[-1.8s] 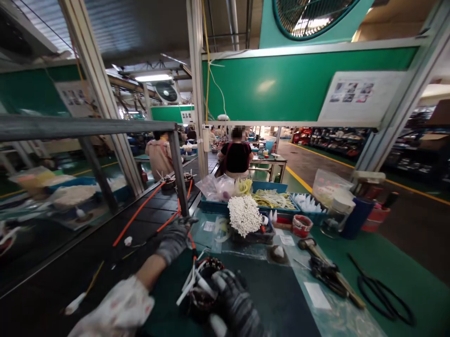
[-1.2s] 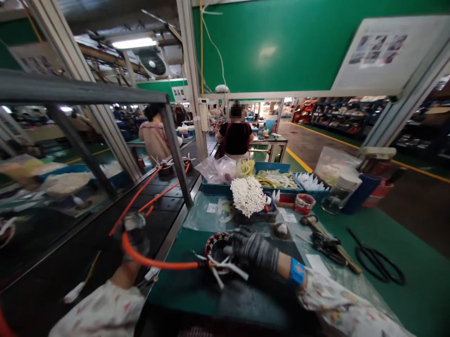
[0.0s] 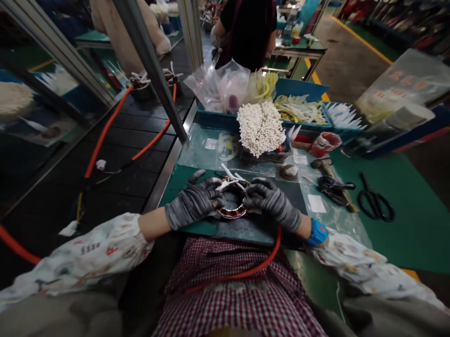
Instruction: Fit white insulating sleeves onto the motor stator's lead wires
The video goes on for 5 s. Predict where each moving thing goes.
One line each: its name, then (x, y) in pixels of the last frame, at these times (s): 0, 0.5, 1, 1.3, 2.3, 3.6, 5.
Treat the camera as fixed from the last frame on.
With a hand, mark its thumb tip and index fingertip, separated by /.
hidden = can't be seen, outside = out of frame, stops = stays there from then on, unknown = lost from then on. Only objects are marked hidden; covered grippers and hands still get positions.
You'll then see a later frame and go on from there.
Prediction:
motor stator with orange cable and white-sleeved leads: (231, 198) (232, 199) (232, 196) (232, 196) (239, 193) (230, 199) (231, 199)
left hand: (220, 211)/(219, 206) (236, 218)/(227, 209) (234, 220)/(229, 208) (231, 223)/(234, 222) (255, 211)/(263, 199) (224, 157)/(221, 155) (230, 222)/(238, 206)
right hand: (243, 207)/(241, 203) (236, 217)/(235, 209) (234, 217)/(233, 210) (243, 210)/(240, 202) (271, 217)/(267, 221) (248, 196)/(243, 193) (251, 197)/(249, 195)

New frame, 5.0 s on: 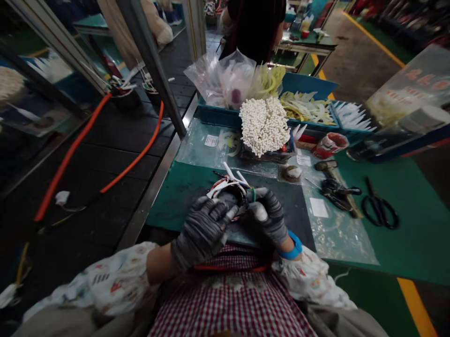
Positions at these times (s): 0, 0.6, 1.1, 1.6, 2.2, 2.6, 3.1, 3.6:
motor stator with orange cable and white-sleeved leads: (230, 199) (227, 197) (226, 195) (229, 214) (226, 215) (225, 215) (231, 220) (239, 221)
left hand: (228, 223)/(237, 207) (224, 218)/(235, 214) (219, 202)/(219, 174) (221, 237)/(225, 204) (218, 216)/(237, 208) (212, 243)/(205, 189) (226, 246)/(230, 204) (235, 239)/(236, 206)
right hand: (251, 199)/(249, 197) (238, 207)/(231, 199) (220, 213)/(216, 204) (227, 235)/(219, 229) (224, 231)/(215, 227) (226, 231)/(216, 230) (229, 239)/(218, 234) (246, 228)/(248, 213)

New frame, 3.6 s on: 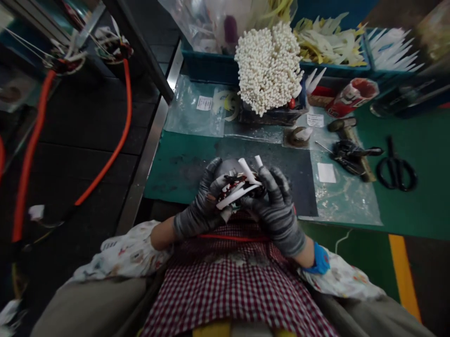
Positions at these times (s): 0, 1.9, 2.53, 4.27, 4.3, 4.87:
motor stator with orange cable and white-sleeved leads: (238, 191) (251, 178) (242, 159) (239, 162) stops
left hand: (234, 208)/(232, 175) (246, 194)/(249, 154) (246, 178)/(246, 166) (247, 180)/(244, 176) (247, 180)/(246, 175) (246, 181)/(250, 171)
right hand: (246, 198)/(246, 182) (254, 190)/(246, 178) (270, 128)/(270, 119) (251, 190)/(247, 183) (249, 185)/(246, 176) (248, 173)/(242, 170)

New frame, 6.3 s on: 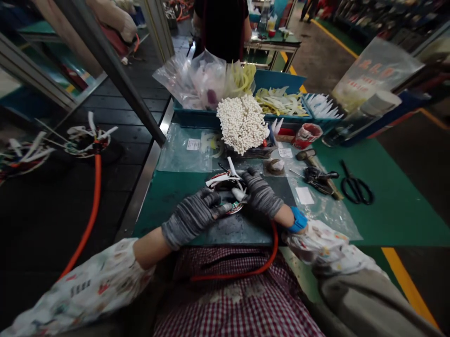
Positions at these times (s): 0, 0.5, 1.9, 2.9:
motor stator with orange cable and white-sleeved leads: (228, 194) (225, 195) (222, 194) (218, 195)
left hand: (222, 206)/(230, 203) (213, 216)/(215, 207) (223, 214)/(216, 206) (222, 217)/(218, 204)
right hand: (234, 188)/(231, 174) (227, 154)/(226, 144) unknown

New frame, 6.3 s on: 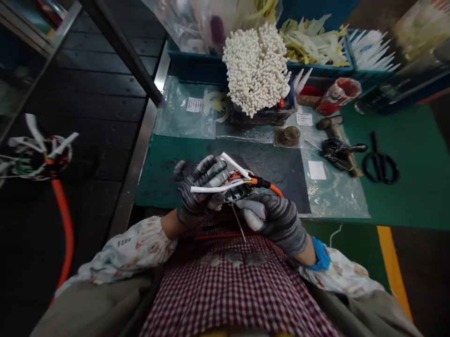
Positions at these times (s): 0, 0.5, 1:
motor stator with orange cable and white-sleeved leads: (229, 185) (248, 172) (254, 165)
left hand: (221, 191)/(232, 174) (254, 162)/(263, 153) (268, 148)/(259, 148)

